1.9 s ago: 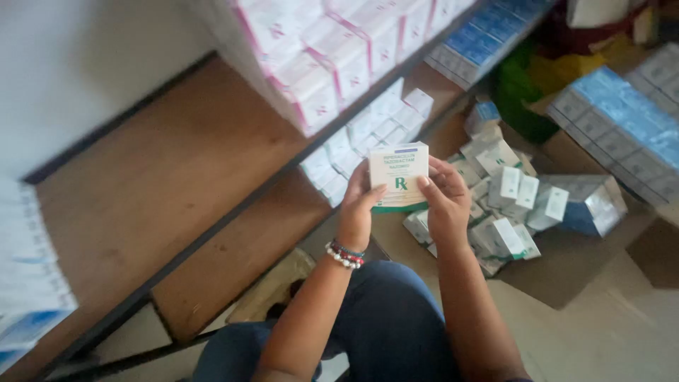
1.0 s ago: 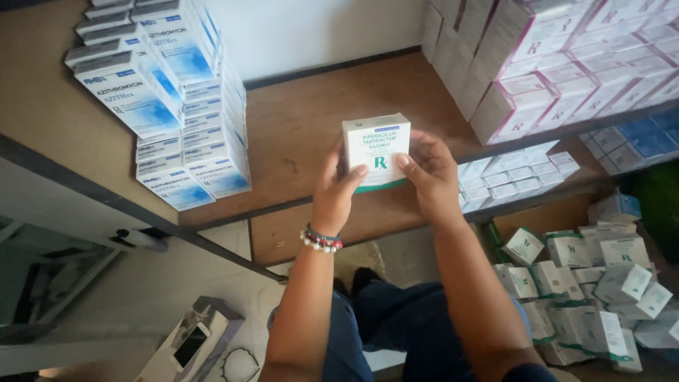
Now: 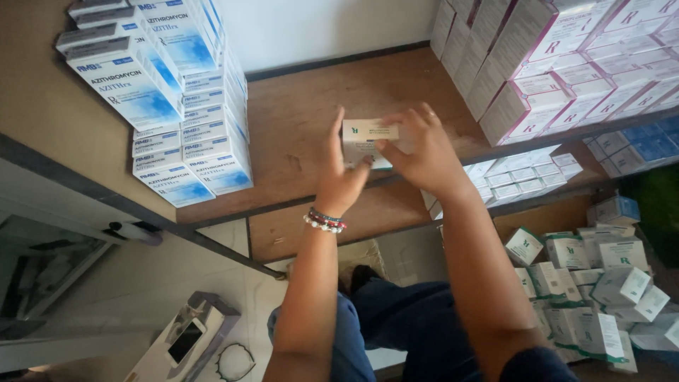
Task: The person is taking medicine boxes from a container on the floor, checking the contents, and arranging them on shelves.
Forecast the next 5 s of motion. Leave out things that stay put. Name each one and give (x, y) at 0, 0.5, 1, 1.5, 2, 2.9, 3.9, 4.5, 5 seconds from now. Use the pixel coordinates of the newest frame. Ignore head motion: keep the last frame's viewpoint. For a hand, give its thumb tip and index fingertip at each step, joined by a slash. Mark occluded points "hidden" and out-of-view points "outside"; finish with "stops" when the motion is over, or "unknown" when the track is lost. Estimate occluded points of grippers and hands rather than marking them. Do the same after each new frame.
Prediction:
left hand: (368, 158)/(339, 110) (375, 155)/(333, 113) (379, 159)/(337, 115) (375, 154)/(343, 113) (345, 148)/(345, 119) (349, 136)/(347, 118) (376, 165)/(360, 144) (382, 161)/(362, 136) (384, 157)/(353, 132)
right hand: (380, 147)/(388, 122) (350, 144)/(376, 115) (355, 145)/(377, 118) (377, 155)/(379, 138) (379, 159)/(394, 136) (384, 156)/(414, 113) (391, 152)/(393, 138) (377, 162)/(378, 158) (383, 102)/(376, 98)

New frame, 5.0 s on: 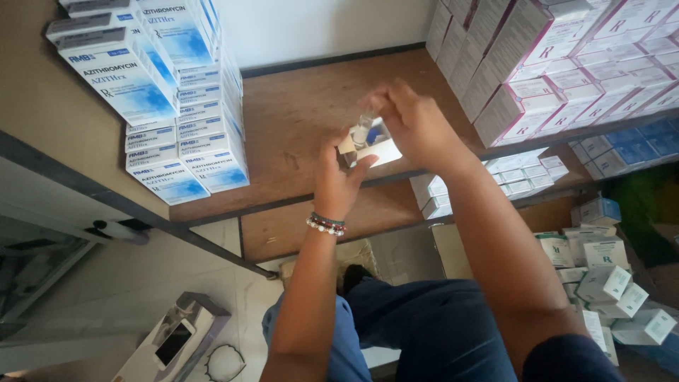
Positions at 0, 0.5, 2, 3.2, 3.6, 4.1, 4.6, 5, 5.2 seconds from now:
white and green medicine box: (371, 147) (376, 146) (390, 155) (367, 149) (365, 153) (365, 153) (370, 147) stops
clear glass ampoule: (363, 127) (371, 118) (388, 128) hidden hidden hidden hidden hidden hidden
left hand: (376, 158)/(346, 132) (381, 153)/(351, 127) (389, 167)/(355, 137) (353, 127)/(347, 122) (351, 130)/(344, 130) (350, 129)/(345, 131) (358, 122)/(358, 124) (351, 111)/(348, 112) (362, 115)/(362, 115)
right hand: (378, 103)/(371, 98) (392, 82)/(378, 84) (407, 104)/(404, 77) (358, 128)/(365, 109) (357, 133)/(360, 123) (357, 132)/(362, 125) (374, 124)/(380, 118) (375, 118)/(389, 117) (374, 117)/(389, 117)

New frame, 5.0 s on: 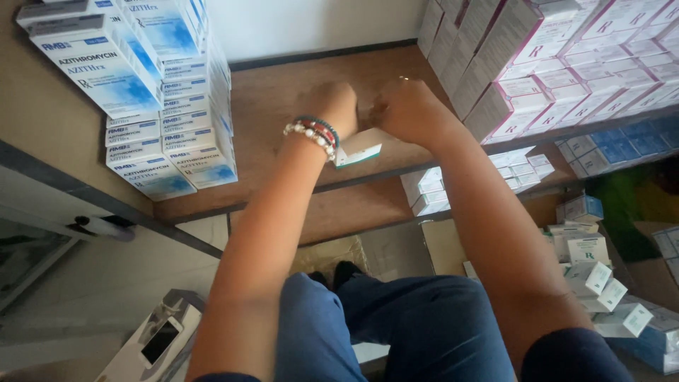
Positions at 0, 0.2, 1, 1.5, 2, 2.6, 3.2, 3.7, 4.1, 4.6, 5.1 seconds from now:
white and green medicine box: (359, 146) (360, 145) (361, 145) (357, 138) (354, 138) (353, 139) (353, 141) (357, 140) (357, 136) (358, 132) (361, 132)
glass vial with blue cap: hidden hidden hidden (357, 114) (352, 113) (353, 113) (351, 113) (354, 112) (355, 104) (357, 98) (361, 96)
left hand: (344, 110)/(341, 111) (355, 114)/(355, 114) (382, 135)/(360, 121) (347, 112)/(347, 106) (348, 116)/(347, 107) (342, 115)/(343, 106) (347, 114)/(349, 93) (352, 117)/(349, 86) (358, 122)/(345, 86) stops
right hand: (368, 117)/(381, 116) (367, 116)/(382, 116) (368, 119)/(377, 121) (375, 115)/(374, 108) (363, 118)/(369, 112) (371, 116)/(368, 116) (359, 121)/(360, 109) (355, 120)/(359, 102) (356, 105)/(362, 93) (358, 91)/(367, 80) (367, 84)/(363, 71)

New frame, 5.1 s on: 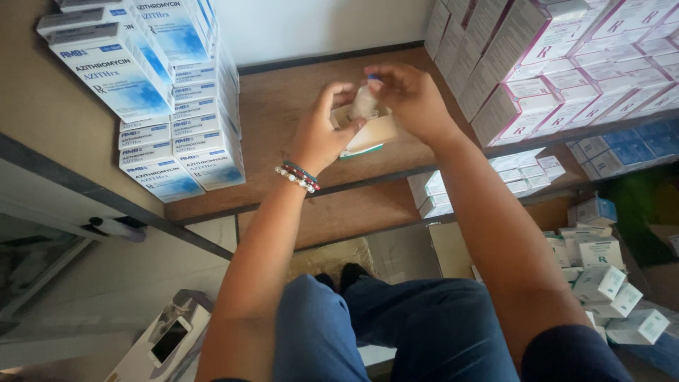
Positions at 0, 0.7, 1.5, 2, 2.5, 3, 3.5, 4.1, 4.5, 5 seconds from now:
glass vial with blue cap: (367, 98) (365, 96) (362, 97) (361, 99) (356, 103) hidden hidden hidden hidden (358, 120)
left hand: (365, 121)/(349, 87) (364, 121)/(348, 90) (363, 119)/(341, 80) (361, 120)/(340, 84) (363, 116)/(350, 90) (358, 119)/(356, 114) (358, 120)/(361, 106) (362, 124)/(365, 104) (357, 126)/(367, 104) (358, 123)/(359, 93)
right hand: (372, 85)/(369, 73) (367, 95)/(361, 70) (367, 91)/(369, 75) (360, 93)/(367, 81) (359, 102)/(364, 92) (360, 113)/(360, 109) (363, 114)/(388, 113) (387, 119)/(400, 118) (377, 107)/(388, 111) (383, 72)/(384, 71)

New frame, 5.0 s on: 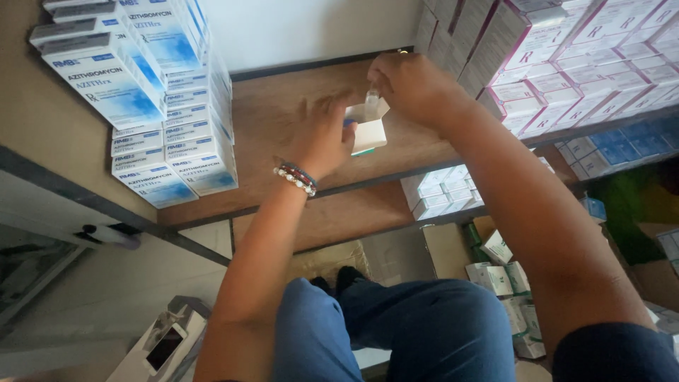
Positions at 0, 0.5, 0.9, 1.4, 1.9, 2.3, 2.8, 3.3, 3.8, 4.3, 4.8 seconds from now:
left hand: (353, 127)/(353, 97) (371, 108)/(374, 89) (377, 110)/(376, 95) (380, 109)/(378, 95) (375, 113)/(375, 104) (364, 113)/(364, 108) (344, 96)/(336, 95) (342, 129)/(324, 120) (336, 128)/(323, 113) (336, 145)/(336, 108) (351, 125)/(337, 97)
right hand: (376, 76)/(377, 75) (388, 83)/(379, 77) (384, 85)/(380, 78) (386, 87)/(382, 78) (383, 98)/(381, 92) (383, 112)/(380, 116) (383, 109)/(380, 115) (378, 116)/(379, 96) (384, 115)/(383, 102) (379, 128)/(377, 109) (367, 114)/(374, 110)

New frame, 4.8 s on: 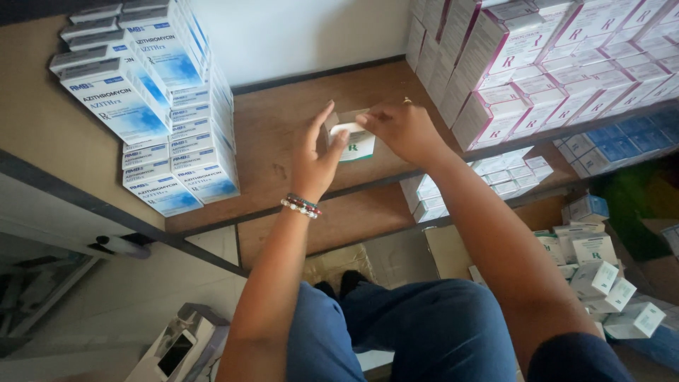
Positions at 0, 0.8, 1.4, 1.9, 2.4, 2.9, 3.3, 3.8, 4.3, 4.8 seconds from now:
white and green medicine box: (351, 137) (351, 135) (351, 136) (352, 138) (355, 136) (354, 132) (349, 131) (350, 123) (349, 118) (363, 122)
left hand: (346, 132)/(332, 106) (336, 122)/(331, 107) (338, 124)/(330, 115) (337, 125)/(332, 118) (338, 122)/(333, 118) (337, 130)/(327, 108) (333, 131)/(320, 109) (320, 130)/(318, 125) (357, 147)/(329, 120) (358, 157)/(350, 118)
right hand: (362, 121)/(369, 117) (367, 108)/(367, 103) (365, 112)/(369, 108) (367, 113)/(369, 108) (372, 111)/(375, 111) (384, 114)/(373, 100) (360, 133)/(368, 104) (364, 129)/(377, 103) (356, 132)/(372, 95) (371, 127)/(364, 115)

